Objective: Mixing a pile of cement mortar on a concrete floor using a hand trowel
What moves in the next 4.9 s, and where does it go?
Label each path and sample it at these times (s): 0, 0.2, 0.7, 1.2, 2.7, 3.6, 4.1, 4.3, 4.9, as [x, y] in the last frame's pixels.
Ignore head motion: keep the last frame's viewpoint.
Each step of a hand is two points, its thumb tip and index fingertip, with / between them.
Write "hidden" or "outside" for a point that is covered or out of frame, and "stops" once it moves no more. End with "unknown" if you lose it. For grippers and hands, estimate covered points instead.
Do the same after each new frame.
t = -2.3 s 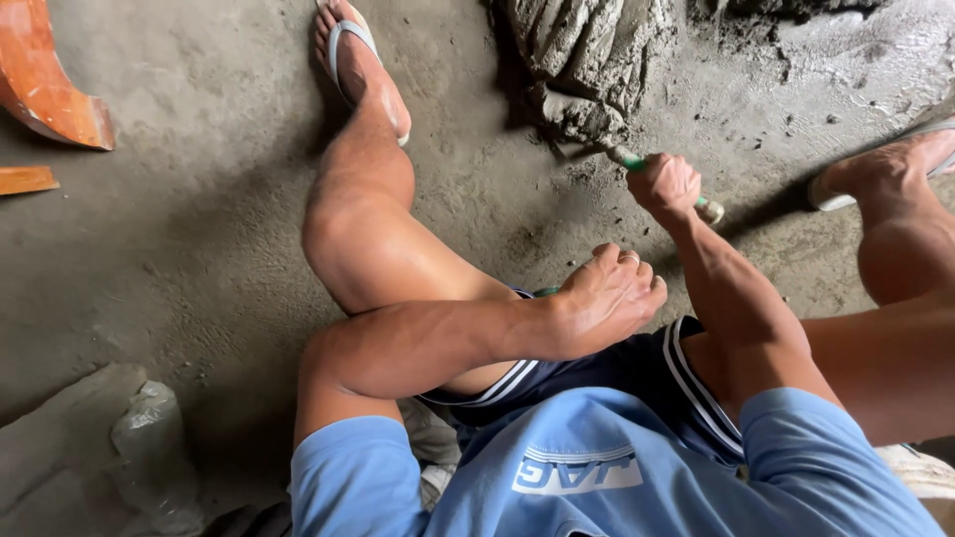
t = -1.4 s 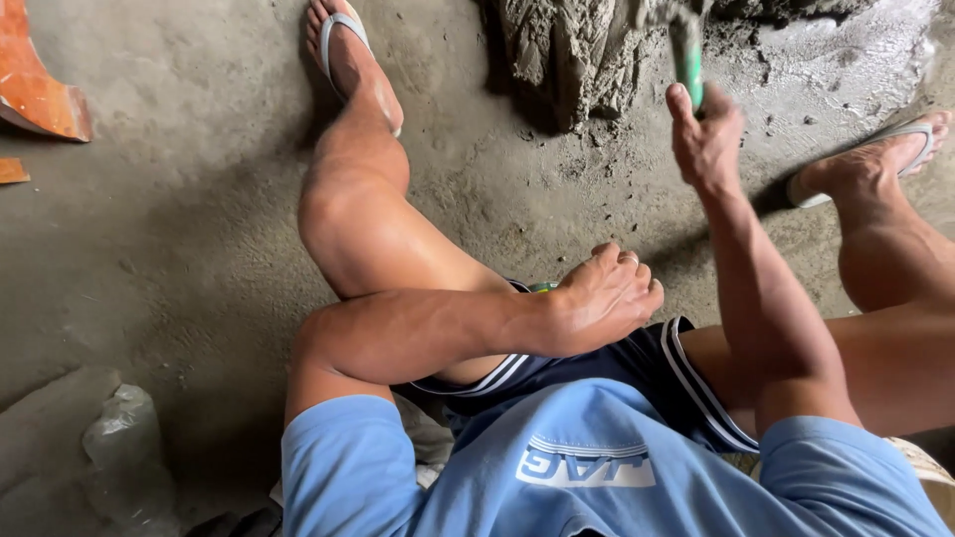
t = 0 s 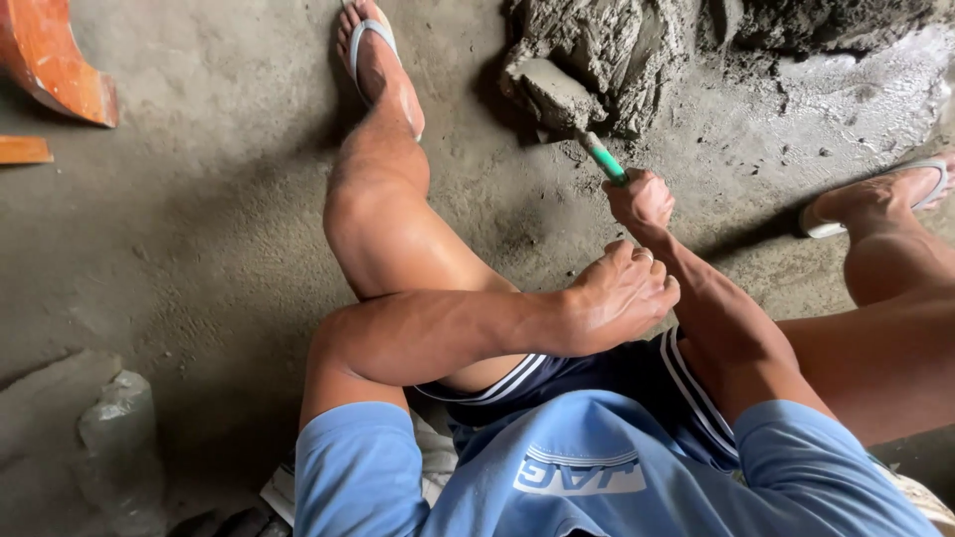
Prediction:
green-handled hand trowel: [579, 130] [598, 119] [608, 114] [543, 84] [594, 93] [556, 77] [656, 139] [712, 135] [722, 136]
left hand: [651, 301]/[668, 283] [656, 306]/[673, 291] [654, 296]/[659, 283] [647, 314]/[627, 307] [660, 325]/[644, 335] [710, 320]/[676, 332] [718, 284]/[699, 268] [767, 288]/[783, 260] [741, 204]/[723, 227]
right hand: [603, 188]/[617, 192] [607, 182]/[623, 194] [609, 178]/[614, 209] [565, 134]/[576, 147] [564, 185]/[572, 208] [540, 148]/[541, 160] [661, 228]/[655, 246] [736, 273]/[755, 294] [705, 264]/[707, 244]

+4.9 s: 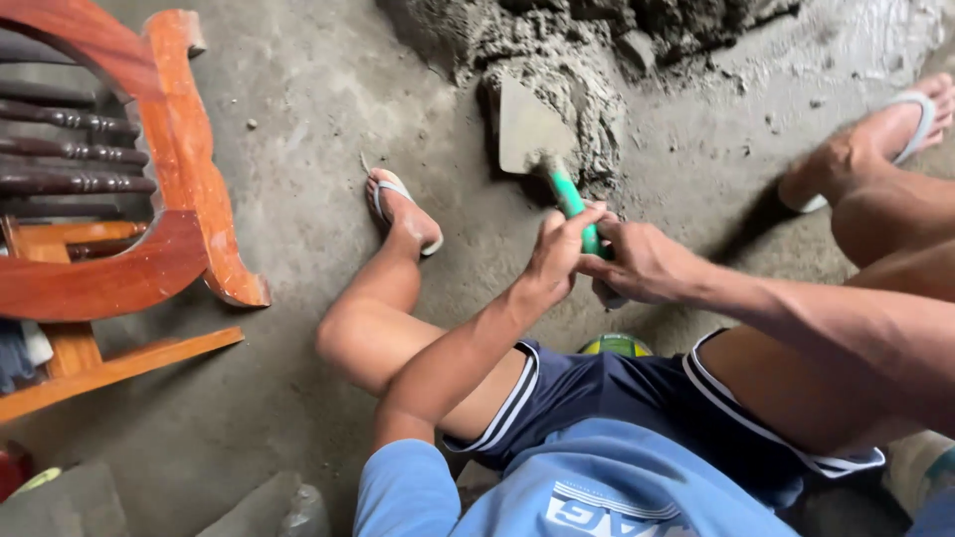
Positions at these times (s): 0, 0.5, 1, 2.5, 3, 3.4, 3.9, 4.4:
green-handled hand trowel: [549, 164] [504, 102] [512, 178] [515, 167] [566, 220] [577, 208] [584, 224] [591, 201]
left hand: [603, 202]/[605, 224] [515, 143]/[493, 166] [501, 213]/[476, 216] [515, 205]/[493, 214] [567, 254]/[550, 263] [570, 249]/[552, 253] [581, 259]/[565, 272] [579, 211]/[594, 235]
right hand: [578, 261]/[589, 244] [686, 195]/[717, 136] [691, 214]/[715, 156] [689, 208]/[706, 146] [707, 202]/[726, 142] [705, 198]/[727, 140] [711, 199]/[730, 137] [704, 204]/[723, 144]

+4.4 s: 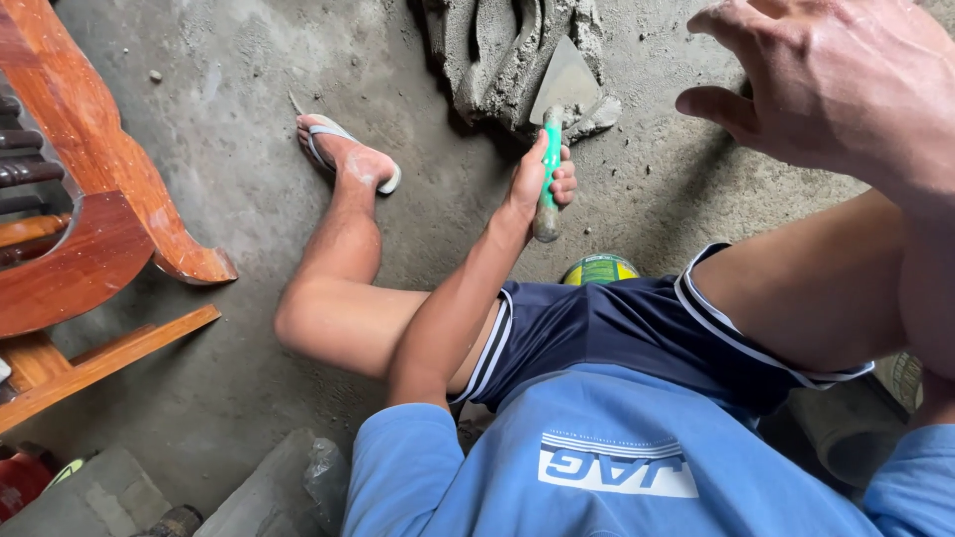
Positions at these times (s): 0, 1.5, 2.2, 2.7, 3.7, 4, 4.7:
green-handled hand trowel: [557, 113] [570, 110] [569, 109] [569, 99] outside outside outside
left hand: [544, 127]/[564, 153] [567, 131]/[590, 154] [573, 142]/[591, 165] [568, 141]/[591, 157] [739, 22]/[718, 40] [700, 80]/[667, 70] [440, 154]/[424, 50]
right hand: [688, 103]/[708, 18] [676, 111]/[695, 29] [678, 109]/[696, 21] [671, 135]/[689, 58] outside [763, 53]/outside [651, 74]/[673, 61]

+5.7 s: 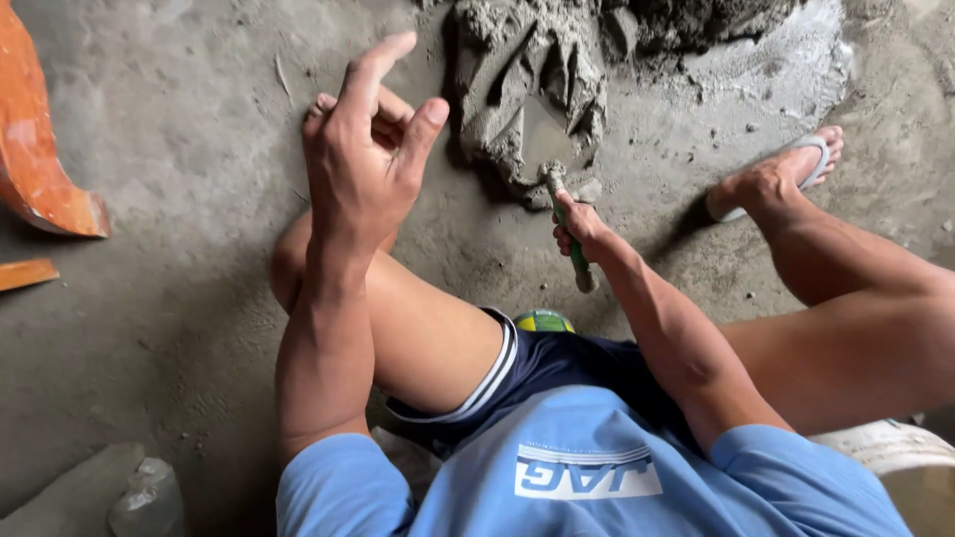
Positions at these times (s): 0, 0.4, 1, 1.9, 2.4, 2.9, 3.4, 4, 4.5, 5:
green-handled hand trowel: [552, 176] [587, 153] [581, 191] [581, 160] [574, 183] [542, 207] [591, 129] [583, 190] [577, 160] [601, 152]
left hand: [439, 96]/[410, 40] [452, 126]/[439, 81] [438, 135]/[430, 94] [453, 139]/[449, 110] [470, 137]/[465, 104] [461, 131]/[455, 101] [471, 137]/[467, 110] [482, 133]/[475, 101] [482, 128]/[473, 99] [481, 137]/[476, 108]
right hand: [559, 189]/[559, 219] [598, 181]/[595, 214] [610, 221]/[611, 217] [593, 201]/[594, 201] [593, 215]/[593, 214] [564, 247]/[562, 239] [608, 155]/[607, 153] [615, 218]/[614, 221] [598, 199]/[599, 187] [621, 202]/[618, 199]

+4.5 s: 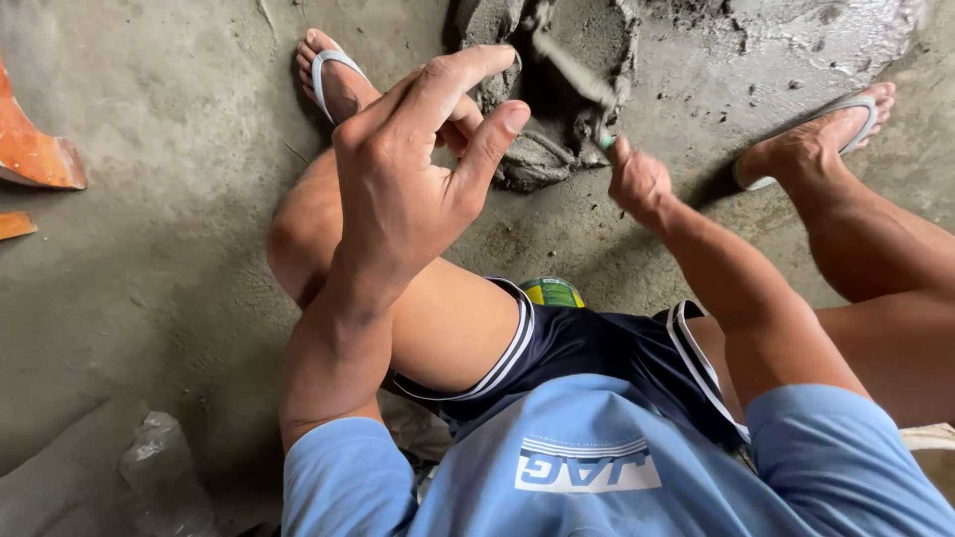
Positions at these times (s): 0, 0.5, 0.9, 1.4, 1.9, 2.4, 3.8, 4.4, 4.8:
green-handled hand trowel: [600, 113] [628, 105] [523, 25] [600, 152] [596, 73] [582, 143] [618, 115] [619, 110] [560, 173]
left hand: [518, 98]/[507, 55] [517, 111]/[510, 69] [452, 100]/[445, 57] [433, 92]/[424, 51] [448, 97]/[443, 63] [462, 127]/[462, 86] [400, 156]/[414, 133] [375, 145]/[393, 123] [386, 136]/[401, 110]
right hand: [620, 159]/[621, 145] [646, 164]/[643, 160] [558, 54]/[558, 79] [648, 181]/[635, 166] [599, 133]/[599, 124] [614, 177]/[607, 160] [623, 179]/[623, 169] [610, 175]/[614, 159] [580, 217]/[577, 213]

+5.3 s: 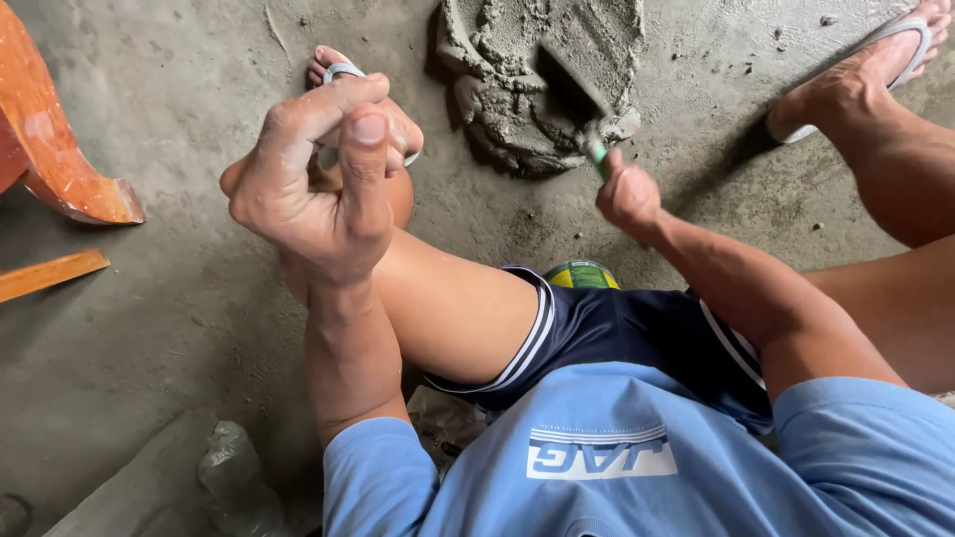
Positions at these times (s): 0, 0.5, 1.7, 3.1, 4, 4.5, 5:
green-handled hand trowel: [591, 128] [516, 174] [622, 95] [635, 110] [613, 88] [584, 211] [583, 146]
left hand: [361, 113]/[374, 90] [368, 107]/[378, 82] [397, 94]/[404, 72] [441, 84]/[445, 65] [385, 110]/[395, 84] [373, 119]/[384, 95] [364, 114]/[378, 94]
right hand: [613, 162]/[610, 168] [535, 212]/[552, 210] [632, 134]/[666, 147] [645, 134]/[675, 163] [625, 140]/[658, 155] [630, 216]/[648, 231] [585, 178]/[607, 186]

